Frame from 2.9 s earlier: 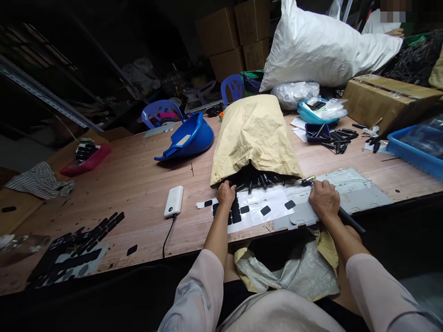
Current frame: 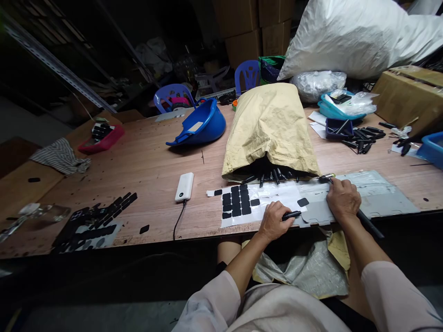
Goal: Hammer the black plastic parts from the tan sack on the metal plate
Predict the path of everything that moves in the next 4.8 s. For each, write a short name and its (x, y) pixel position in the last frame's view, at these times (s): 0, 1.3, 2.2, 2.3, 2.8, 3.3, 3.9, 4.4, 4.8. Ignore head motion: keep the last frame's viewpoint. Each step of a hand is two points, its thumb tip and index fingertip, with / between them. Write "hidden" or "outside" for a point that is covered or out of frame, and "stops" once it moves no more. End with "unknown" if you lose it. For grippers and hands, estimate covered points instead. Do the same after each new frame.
small mallet with black handle: (351, 205) (349, 205) (345, 199) (345, 201) (317, 241) (323, 240) (357, 209) (352, 207) (352, 207)
black plastic part: hidden (247, 180) (289, 215) (288, 215) (288, 216) (289, 216) (291, 217) (289, 218) (300, 262)
left hand: (292, 218)/(291, 214) (248, 181)/(246, 179) (290, 220)/(289, 215) (290, 220)/(289, 215) (291, 221)/(288, 216) (290, 220)/(289, 217) (291, 222)/(289, 216) (289, 221)/(289, 217) (296, 264)/(297, 257)
right hand: (330, 186)/(331, 181) (331, 184)/(331, 182) (333, 185)/(332, 180) (333, 188)/(331, 182) (302, 224)/(295, 215) (307, 222)/(301, 215) (335, 187)/(335, 182) (332, 187)/(333, 181) (331, 187)/(333, 181)

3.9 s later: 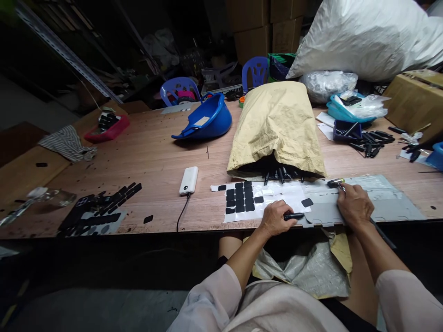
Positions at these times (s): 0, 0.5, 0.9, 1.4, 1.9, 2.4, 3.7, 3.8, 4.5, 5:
small mallet with black handle: (362, 212) (357, 210) (356, 210) (356, 209) (356, 210) (356, 210) (357, 224) (356, 233) (330, 244) (322, 241)
black plastic part: (293, 216) (292, 217) (300, 260) hidden hidden hidden hidden hidden hidden hidden
black plastic part: hidden hidden hidden hidden (264, 178) (265, 190) (295, 215) stops
left hand: (294, 221)/(292, 215) (291, 220)/(292, 215) (296, 262)/(297, 256) (293, 269)/(293, 267) (268, 177)/(266, 177) (268, 194)/(267, 193) (297, 220)/(294, 213) (297, 220)/(294, 213) (296, 219)/(294, 214) (294, 218)/(295, 213)
right hand: (341, 189)/(340, 184) (337, 189)/(339, 183) (337, 189)/(339, 183) (338, 187)/(339, 184) (338, 187)/(339, 184) (337, 187)/(339, 184) (353, 195)/(351, 195) (350, 202)/(352, 205) (317, 228)/(313, 218) (308, 227)/(303, 214)

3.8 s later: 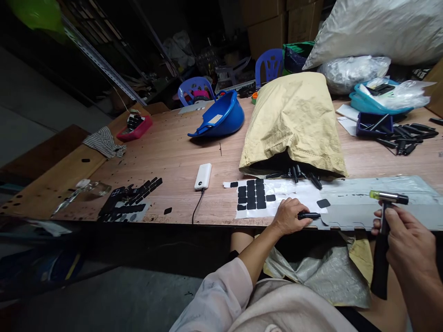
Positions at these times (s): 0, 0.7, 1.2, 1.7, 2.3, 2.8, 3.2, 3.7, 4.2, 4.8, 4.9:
small mallet with black handle: (382, 242) (350, 251) (339, 246) (336, 247) (387, 216) (387, 208) (388, 209) (392, 213) stops
black plastic part: (309, 216) (308, 216) (307, 215) (306, 215) (309, 215) (310, 215) (316, 262) hidden hidden hidden hidden
left hand: (312, 221)/(308, 214) (310, 221)/(308, 215) (308, 219)/(310, 214) (307, 218)/(309, 214) (309, 219)/(309, 213) (312, 219)/(308, 212) (316, 268)/(313, 259) (293, 262)/(293, 258) (313, 211)/(313, 209) (291, 174)/(288, 169) (290, 176)/(287, 171)
right hand: (376, 206)/(378, 209) (335, 232)/(330, 220) (324, 229)/(318, 215) (323, 229)/(316, 214) (368, 201)/(368, 190) (363, 183)/(365, 179) stops

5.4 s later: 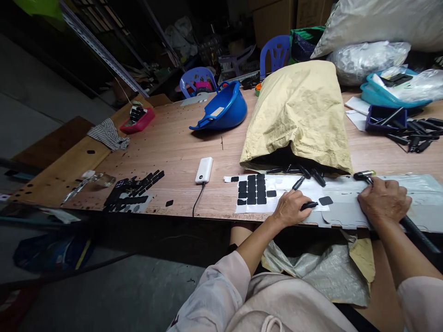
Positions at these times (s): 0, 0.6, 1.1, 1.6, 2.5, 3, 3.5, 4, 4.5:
small mallet with black handle: (396, 213) (396, 210) (384, 205) (337, 240) (337, 239) (399, 218) (394, 215) stops
black plastic part: (309, 206) (305, 207) (306, 207) (305, 207) (307, 207) (308, 208) (308, 209) (302, 254) hidden
left hand: (309, 207)/(310, 203) (307, 212)/(305, 206) (308, 211)/(306, 207) (307, 211)/(306, 207) (307, 211)/(305, 208) (306, 212)/(307, 208) (306, 212)/(307, 208) (301, 261)/(302, 254) (309, 259)/(307, 258)
right hand: (369, 181)/(371, 179) (370, 185)/(370, 181) (368, 193)/(366, 192) (324, 223)/(319, 213) (327, 221)/(321, 211) (372, 194)/(371, 187) (368, 188)/(369, 182) stops

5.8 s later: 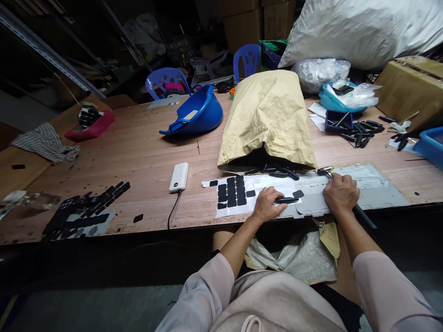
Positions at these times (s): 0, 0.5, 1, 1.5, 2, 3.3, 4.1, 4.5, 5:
small mallet with black handle: (348, 197) (347, 192) (313, 225) (315, 225) (347, 206) (346, 203) (347, 203) (344, 196) (313, 226)
left hand: (286, 205)/(284, 198) (286, 205)/(284, 200) (285, 205)/(285, 201) (285, 204)/(285, 201) (285, 205)/(285, 200) (291, 253)/(294, 250) (278, 198)/(278, 195) (285, 206)/(283, 201) (285, 207)/(284, 202)
right hand: (331, 179)/(332, 175) (334, 180)/(332, 174) (300, 210)/(293, 199) (302, 211)/(296, 198) (332, 188)/(331, 181) (330, 183)/(332, 181) (330, 184)/(331, 181) (332, 183)/(331, 177) (297, 210)/(291, 200)

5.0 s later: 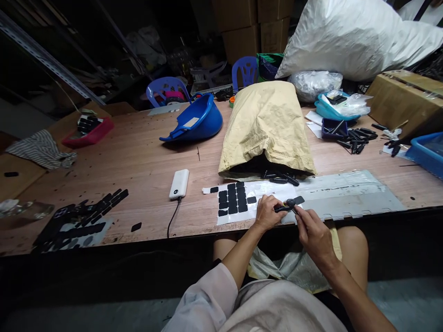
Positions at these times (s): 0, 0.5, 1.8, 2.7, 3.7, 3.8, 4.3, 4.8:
small mallet with black handle: (314, 231) (316, 233) (341, 205) (339, 206) (341, 207) (340, 206) (342, 207) (316, 232)
black plastic part: hidden hidden hidden (285, 172) (284, 208) stops
left hand: (285, 212)/(284, 208) (285, 213)/(283, 209) (277, 259)/(276, 256) (289, 180)/(291, 180) (283, 210)/(284, 205) (284, 211)/(285, 205) (283, 211)/(283, 207) (283, 214)/(282, 210)
right hand: (297, 216)/(291, 205) (301, 215)/(296, 205) (325, 187)/(326, 180) (325, 186)/(325, 181) (325, 186)/(326, 180) (325, 186)/(326, 181) (326, 186)/(325, 181) (305, 216)/(301, 207)

